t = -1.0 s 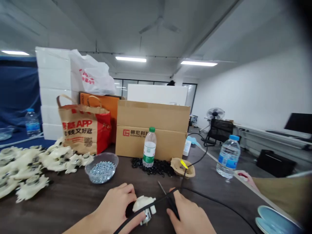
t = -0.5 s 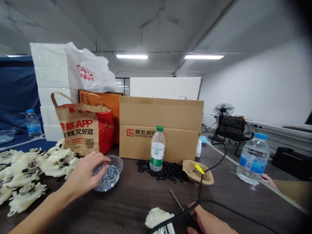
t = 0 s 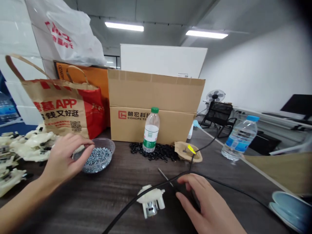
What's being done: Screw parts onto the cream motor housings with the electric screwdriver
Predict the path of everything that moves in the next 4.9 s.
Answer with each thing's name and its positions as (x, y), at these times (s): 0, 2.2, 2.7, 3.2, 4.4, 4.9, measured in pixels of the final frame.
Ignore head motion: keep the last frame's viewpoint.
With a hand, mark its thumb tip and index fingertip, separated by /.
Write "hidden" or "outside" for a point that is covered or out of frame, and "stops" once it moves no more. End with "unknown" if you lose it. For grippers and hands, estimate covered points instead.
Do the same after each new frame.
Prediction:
cream motor housing: (151, 199) hidden hidden (148, 212) hidden (142, 220)

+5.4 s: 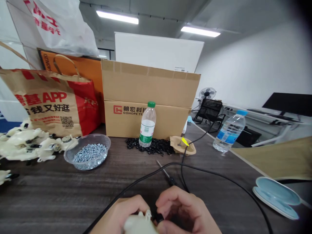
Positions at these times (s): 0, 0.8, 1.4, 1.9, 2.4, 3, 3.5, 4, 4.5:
cream motor housing: (139, 225) (137, 215) (135, 218) (140, 220) (147, 221) (142, 230) (142, 228) (138, 226) (139, 231)
small black plastic clip: (158, 217) (163, 201) (158, 218) hidden hidden (156, 215) (157, 213) (159, 210) (157, 213)
left hand: outside/(144, 232) outside/(142, 203) (144, 224)/(152, 192) unknown
right hand: (154, 222)/(155, 207) (161, 205)/(158, 197) (160, 222)/(155, 220) unknown

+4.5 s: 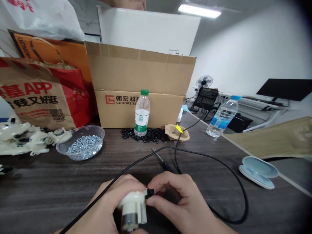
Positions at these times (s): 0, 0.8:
cream motor housing: (133, 208) (129, 215)
right hand: (145, 198)/(147, 196) (142, 203)/(148, 198)

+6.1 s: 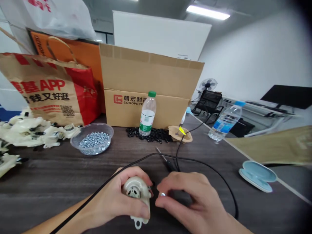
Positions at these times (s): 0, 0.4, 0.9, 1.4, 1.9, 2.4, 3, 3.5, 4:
cream motor housing: (137, 196) (136, 189) (140, 192) (140, 201) (141, 202) (140, 198) (141, 199) (144, 194) (144, 182)
small black plastic clip: (151, 192) (149, 172) (153, 177) (154, 183) (154, 182) (152, 181) (155, 181) (156, 177) (161, 172)
small silver screw: (162, 194) (161, 193) (159, 192) (157, 190) (156, 191) (155, 189) (155, 189) (157, 185) hidden
left hand: (152, 221)/(148, 188) (140, 185)/(145, 173) (148, 204)/(149, 180) (149, 212)/(154, 193) (150, 211)/(154, 196) (145, 211)/(148, 176) (142, 215)/(151, 180) (143, 222)/(152, 176) (134, 193)/(153, 171)
right hand: (156, 198)/(160, 199) (157, 197)/(161, 192) (160, 189)/(160, 188) (157, 194)/(159, 197) (154, 193)/(157, 196) (154, 190)/(156, 193) (154, 190)/(156, 191) (157, 185)/(157, 189) (163, 180)/(163, 184)

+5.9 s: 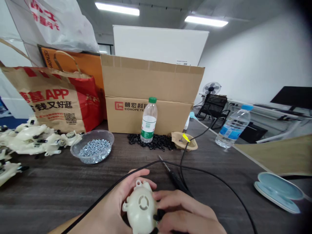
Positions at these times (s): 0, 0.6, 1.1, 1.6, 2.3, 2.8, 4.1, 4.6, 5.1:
cream motor housing: (141, 208) (145, 210) (141, 199) (152, 217) (143, 192) (143, 191) (143, 197) (147, 202) (137, 198)
small black plastic clip: (158, 207) (157, 198) (159, 199) (164, 200) (163, 189) (162, 189) (158, 215) (159, 220) (158, 207)
small silver screw: hidden hidden (161, 207) (167, 212) (164, 196) (163, 196) (158, 228) (158, 230) (159, 215)
left hand: outside/(146, 174) (145, 232)/(147, 177) (150, 194)/(144, 183) outside/(159, 201) (157, 210)/(150, 183) (154, 212)/(147, 178) (150, 230)/(148, 188) (146, 223)/(150, 193) (154, 221)/(144, 185)

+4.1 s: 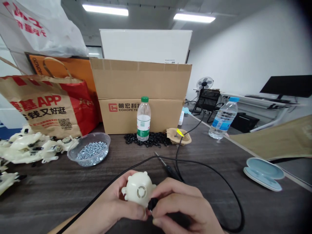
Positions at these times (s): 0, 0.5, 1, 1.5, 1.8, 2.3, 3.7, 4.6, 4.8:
cream motor housing: (138, 190) (142, 194) (134, 192) (133, 196) (136, 196) (140, 203) (140, 207) (139, 213) (138, 213)
small black plastic clip: (152, 204) (152, 207) (152, 197) (150, 194) (151, 191) (153, 188) (150, 189) (154, 197) (154, 197)
small silver screw: (152, 215) (151, 217) (153, 204) (151, 203) (151, 198) (152, 195) (152, 195) (153, 204) (152, 204)
left hand: (145, 218)/(144, 182) (141, 213)/(146, 186) (149, 211)/(141, 181) (147, 195)/(134, 191) (143, 191)/(142, 185) (150, 204)/(150, 189) (150, 205)/(154, 184) (152, 222)/(153, 185) (150, 218)/(152, 183)
right hand: (152, 216)/(148, 222) (153, 224)/(149, 228) (155, 207)/(152, 211) (157, 204)/(151, 208) (155, 197)/(151, 205) (155, 195)/(151, 201) (151, 198)/(151, 179) (149, 210)/(145, 203) (150, 206)/(144, 200)

